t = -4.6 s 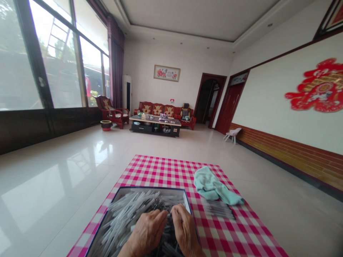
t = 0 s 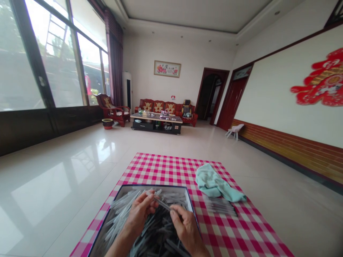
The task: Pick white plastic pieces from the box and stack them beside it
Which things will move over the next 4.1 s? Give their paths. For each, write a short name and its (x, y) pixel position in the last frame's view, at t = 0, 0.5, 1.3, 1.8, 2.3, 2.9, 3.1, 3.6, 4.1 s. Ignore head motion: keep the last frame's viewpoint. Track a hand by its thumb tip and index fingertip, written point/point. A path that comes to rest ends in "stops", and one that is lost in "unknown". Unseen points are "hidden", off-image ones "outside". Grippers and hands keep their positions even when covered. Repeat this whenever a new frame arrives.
translucent white pen: (161, 203) (173, 200) (176, 196) (200, 198) (215, 213) (222, 217) stops
left hand: (153, 192)/(155, 194) (170, 212)/(170, 222) (163, 209)/(167, 208) (162, 208)/(165, 201) (159, 206)/(163, 200) (149, 198)/(153, 192) stops

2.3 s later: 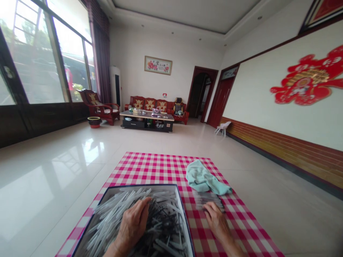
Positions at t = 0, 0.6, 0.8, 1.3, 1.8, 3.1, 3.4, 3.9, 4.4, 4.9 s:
translucent white pen: (204, 207) (210, 210) (210, 210) (210, 210) (210, 210) (210, 210) (210, 210) (210, 210) hidden hidden
translucent white pen: hidden hidden hidden hidden (168, 243) (142, 202) (146, 194) (151, 200) (153, 202) (153, 203)
left hand: (148, 206)/(152, 200) (138, 198)/(141, 192) (138, 199)/(142, 194) (138, 200)/(143, 194) (138, 200)/(142, 192) (134, 193)/(141, 195) (145, 200)/(149, 195) (147, 205)/(152, 197) (150, 208)/(156, 197) (151, 208)/(157, 201)
right hand: (208, 210)/(201, 207) (188, 201)/(184, 201) (173, 210)/(167, 213) (162, 240)/(157, 240) (161, 223)/(160, 224) (159, 201)/(155, 204) (163, 219)/(155, 220) (162, 220)/(156, 222) (183, 191)/(183, 190) (179, 191)/(181, 190)

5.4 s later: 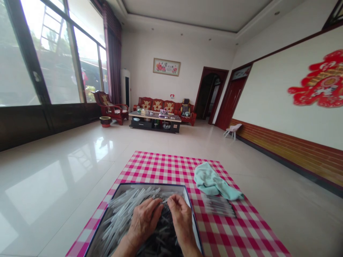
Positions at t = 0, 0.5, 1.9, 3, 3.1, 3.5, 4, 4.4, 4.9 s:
left hand: (161, 206)/(164, 203) (159, 204)/(162, 197) (160, 207)/(165, 200) (163, 211)/(166, 211) (163, 212)/(166, 212) (164, 214)/(167, 216) stops
right hand: (170, 198)/(169, 202) (163, 218)/(158, 218) (167, 204)/(165, 202) (168, 207)/(166, 209) (168, 206)/(167, 211) (169, 202)/(170, 216) (170, 207)/(168, 215) (171, 210)/(169, 213) (172, 207)/(169, 213)

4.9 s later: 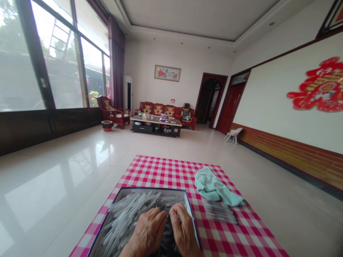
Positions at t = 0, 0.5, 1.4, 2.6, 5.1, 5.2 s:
translucent white pen: hidden hidden hidden (157, 199) (142, 187) (145, 188)
left hand: (164, 220)/(166, 223) (165, 219)/(167, 223) (165, 220)/(167, 225) (156, 201)/(161, 198) (143, 191)/(144, 189) (145, 191)/(145, 188)
right hand: (172, 211)/(170, 218) (171, 211)/(169, 220) (169, 212)/(170, 225) (161, 217)/(157, 228) unknown

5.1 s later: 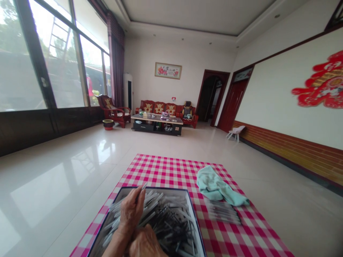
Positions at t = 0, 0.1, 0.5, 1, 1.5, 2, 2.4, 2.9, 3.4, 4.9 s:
translucent white pen: (143, 187) (145, 187) (157, 193) (168, 201) (167, 205) (166, 208) (167, 208) (170, 206) (177, 203) (219, 220)
translucent pen cap: hidden hidden (168, 202) (173, 199) (172, 204) (170, 207) (170, 208) (176, 206) (184, 200) hidden
left hand: (144, 191)/(145, 188) (145, 191)/(146, 188) (154, 199)/(157, 192) (163, 209)/(169, 199) (164, 210)/(168, 207) (164, 211)/(165, 216) (164, 211)/(163, 219) (166, 211)/(168, 208) (164, 211)/(170, 203) (160, 207)/(166, 201)

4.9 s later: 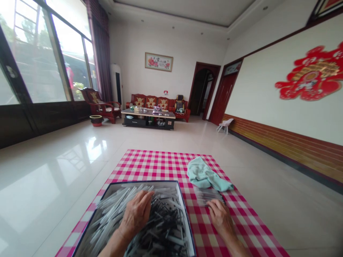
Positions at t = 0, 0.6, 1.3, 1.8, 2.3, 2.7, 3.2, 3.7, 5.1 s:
translucent white pen: (206, 206) (214, 212) stops
translucent white pen barrel: hidden hidden hidden (154, 214) (154, 209) (154, 207) (154, 193) hidden (159, 195)
left hand: (149, 199)/(156, 193) (140, 208)/(147, 204) (139, 212)/(146, 207) (139, 212)/(145, 207) (146, 217)/(153, 205) (157, 206)/(162, 199) (150, 194)/(154, 186) (153, 196)/(158, 188) (160, 198)/(163, 197)
right hand: (211, 205)/(206, 204) (159, 242)/(152, 248) outside/(148, 251) (153, 220)/(152, 220) (167, 193)/(164, 197) (164, 195)/(160, 198) (160, 212)/(155, 209) (162, 207)/(157, 207) (179, 182)/(176, 186)

